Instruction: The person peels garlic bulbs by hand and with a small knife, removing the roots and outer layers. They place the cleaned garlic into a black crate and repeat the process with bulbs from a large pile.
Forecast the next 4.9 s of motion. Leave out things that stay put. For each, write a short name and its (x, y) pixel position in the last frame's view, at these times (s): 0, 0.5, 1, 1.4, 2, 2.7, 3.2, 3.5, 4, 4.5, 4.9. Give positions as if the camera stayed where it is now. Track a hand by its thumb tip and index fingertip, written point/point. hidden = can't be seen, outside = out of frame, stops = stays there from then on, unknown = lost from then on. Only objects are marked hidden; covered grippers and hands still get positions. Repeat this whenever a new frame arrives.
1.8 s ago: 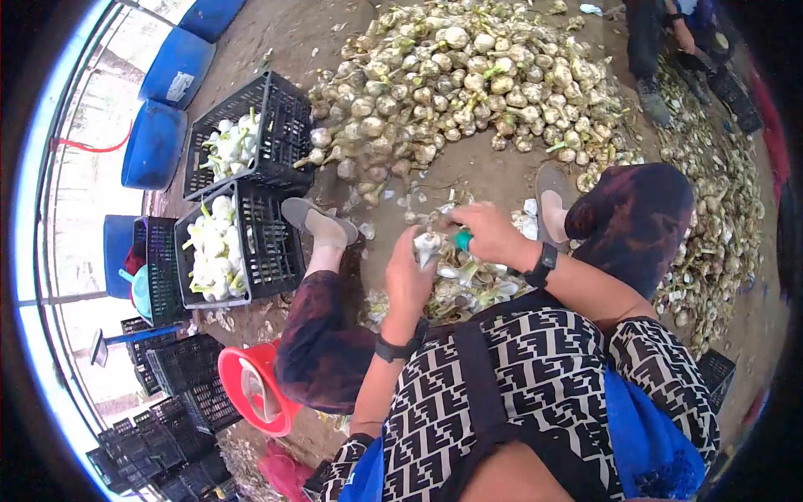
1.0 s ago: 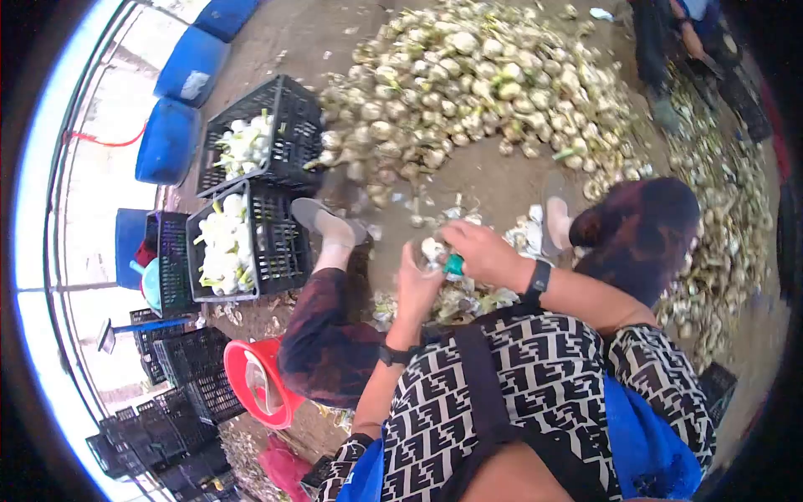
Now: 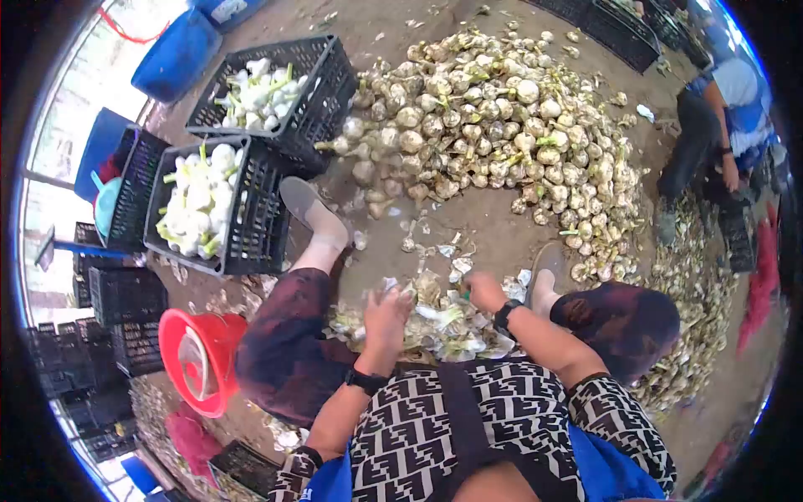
small knife with green handle: (465, 292) (405, 252) (432, 284) (480, 306) (485, 340) (495, 340) (497, 303) (459, 327) (450, 299) (443, 328) (467, 278)
garlic bulb: hidden (401, 269) (423, 265) (457, 300) (453, 334) (436, 330) (431, 314) (425, 318) (424, 333) (415, 317) (436, 325)
left hand: (394, 288)/(389, 281) (401, 270)/(394, 265) (419, 273)/(405, 263) (457, 320)/(448, 281) (434, 339)/(444, 318) (426, 333)/(433, 310) (414, 316)/(432, 303) (414, 310)/(438, 304) (429, 335)/(429, 311) (421, 317)/(422, 301) (445, 343)/(437, 304)
right hand: (468, 295)/(464, 287) (410, 248)/(408, 238) (425, 279)/(432, 256) (470, 312)/(466, 293) (469, 341)/(457, 326) (463, 345)/(451, 337) (500, 304)/(501, 294) (451, 321)/(459, 304) (448, 297)/(450, 288) (441, 322)/(439, 313) (477, 272)/(477, 265)

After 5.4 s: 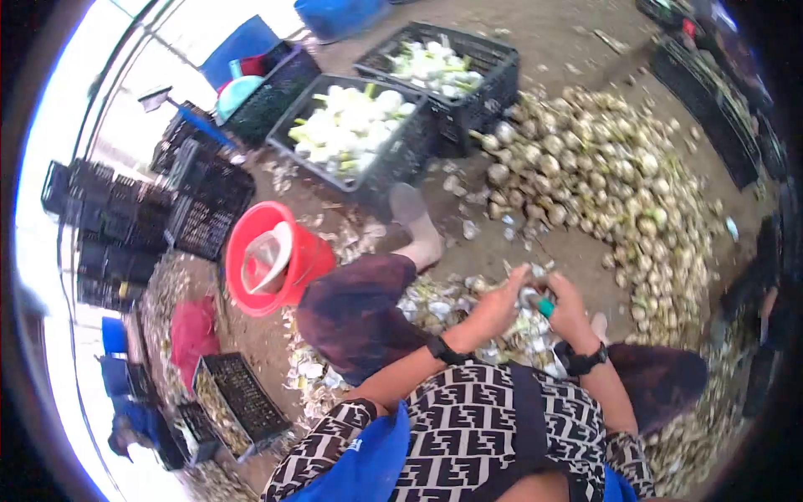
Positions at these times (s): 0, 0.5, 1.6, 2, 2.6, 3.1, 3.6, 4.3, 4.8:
small knife with green handle: (543, 305) (511, 330) (534, 204) (572, 293) (568, 307) (558, 300) (562, 301) (576, 288) (550, 299)
garlic bulb: (529, 286) (458, 122) hidden hidden hidden hidden hidden hidden hidden
garlic bulb: hidden hidden (530, 194) (537, 267) (545, 286) (540, 282) (538, 289) (540, 294) (526, 287)
left hand: (511, 312)/(521, 267) (444, 137)/(462, 135) (509, 256)/(504, 256) (537, 275)/(533, 257) (548, 299)/(544, 272) (543, 295)/(537, 267) (529, 274)/(542, 278) (527, 293)/(537, 276) (525, 284)/(530, 270)
right hand: (538, 293)/(538, 284) (512, 329)/(511, 321) (531, 199)/(538, 187) (562, 282)/(568, 265) (559, 298)/(556, 290) (553, 292)/(559, 275) (557, 289)/(559, 273) (580, 281)/(586, 268) (551, 295)/(551, 289)

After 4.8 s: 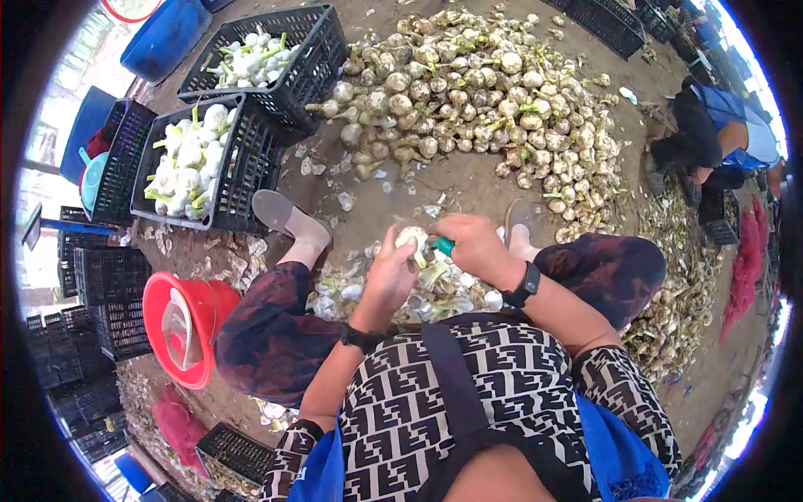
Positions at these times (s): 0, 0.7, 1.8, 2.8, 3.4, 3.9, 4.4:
small knife with green handle: (442, 245) (460, 218) (439, 256) (442, 248) (450, 236) (444, 244) (426, 267)
garlic bulb: (412, 242) (429, 255) (414, 247) (420, 248) (424, 249) (420, 247) hidden
left hand: (409, 241)/(409, 223) (435, 269)/(428, 235) (423, 261)/(406, 231) (428, 263)/(415, 230) (428, 265)/(419, 229) (406, 262)/(409, 220) (267, 113)/(280, 106)
right hand: (441, 240)/(438, 234) (466, 214)/(465, 209) (441, 250)/(441, 244) (447, 245)/(447, 235) (459, 232)/(456, 224) (438, 239)/(435, 234) (428, 268)/(423, 263)

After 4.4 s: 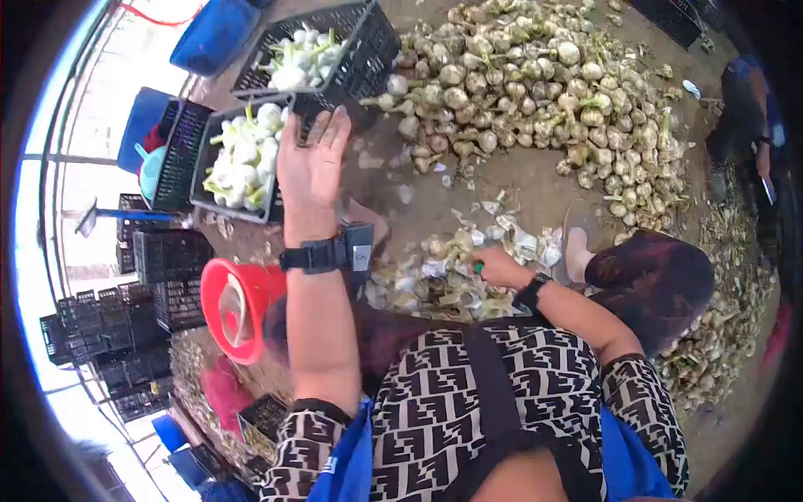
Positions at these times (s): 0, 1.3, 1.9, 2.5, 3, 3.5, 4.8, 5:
small knife with green handle: (477, 267) (531, 248) (515, 257) (510, 254) (513, 258) (546, 252) (499, 248) (503, 249)
large garlic bulb: hidden (484, 231) (486, 241) (483, 246) (477, 248) (468, 249) (473, 261) (478, 269)
left hand: (305, 125)/(319, 114) (480, 261)/(472, 212) (485, 268)/(472, 219) (470, 253)/(476, 227) (452, 234)/(487, 235) (448, 253)/(472, 239) (462, 254)/(479, 243) (477, 280)/(489, 253)
right hand: (478, 269)/(474, 263) (508, 244)/(510, 214) (499, 252)/(497, 245) (502, 252)/(499, 237) (498, 254)/(493, 236) (520, 248)/(512, 232) (503, 243)/(498, 236) (506, 244)/(502, 237)

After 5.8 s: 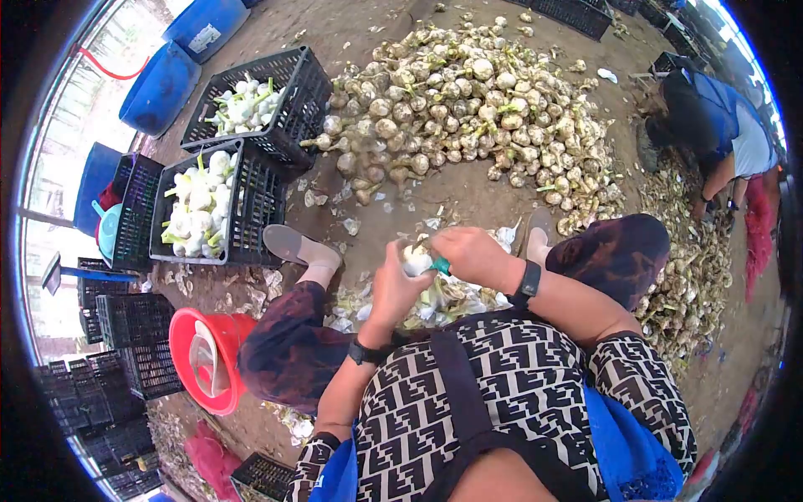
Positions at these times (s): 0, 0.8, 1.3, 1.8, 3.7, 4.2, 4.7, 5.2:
small knife with green handle: (439, 265) (437, 265) (447, 250) (464, 248) (461, 249) (470, 276) (476, 297) (420, 290)
large garlic bulb: (417, 259) (417, 259) (432, 265) (434, 245) (180, 171) hidden hidden hidden
heap of garlic peels: (445, 299) (445, 299) (445, 299) (445, 299) (445, 299) (419, 294) (411, 312) (372, 317)
left hand: (431, 273)/(404, 243) (435, 275)/(408, 240) (440, 283)/(412, 242) (444, 268)/(419, 227) (228, 168)/(225, 175) (422, 242)/(411, 218) (420, 292)/(420, 264) (335, 231)/(334, 204)
right hand: (445, 256)/(443, 250) (444, 263)/(443, 253) (447, 249)/(446, 242) (450, 244)/(443, 228) (469, 246)/(459, 237) (440, 307)/(429, 288) (485, 297)/(488, 295) (419, 293)/(409, 286)

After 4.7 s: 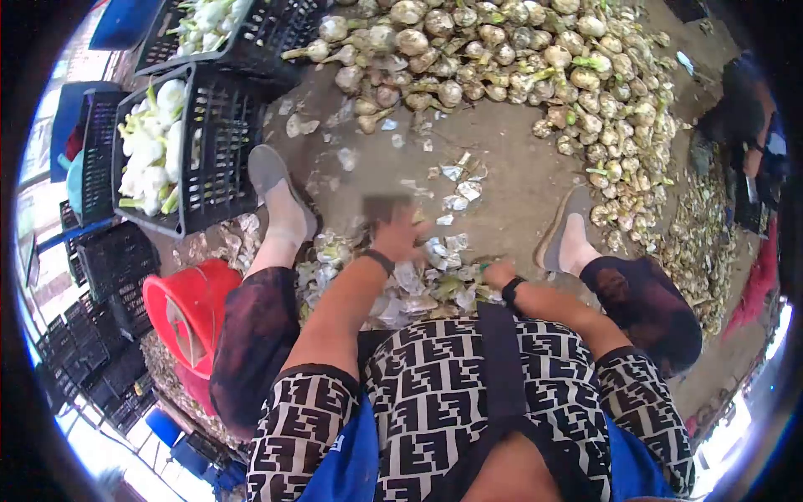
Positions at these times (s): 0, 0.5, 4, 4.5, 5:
small knife with green handle: (483, 269) (423, 262) hidden hidden hidden
heap of garlic peels: (408, 279) (362, 284) (335, 317) (321, 320) (321, 320)
left hand: (422, 259)/(428, 224) (316, 234)/(316, 182) (291, 320)/(283, 311) (423, 330)/(422, 310) (423, 331)/(419, 318)
right hand: (494, 273)/(498, 270) (421, 267)/(410, 252) unknown

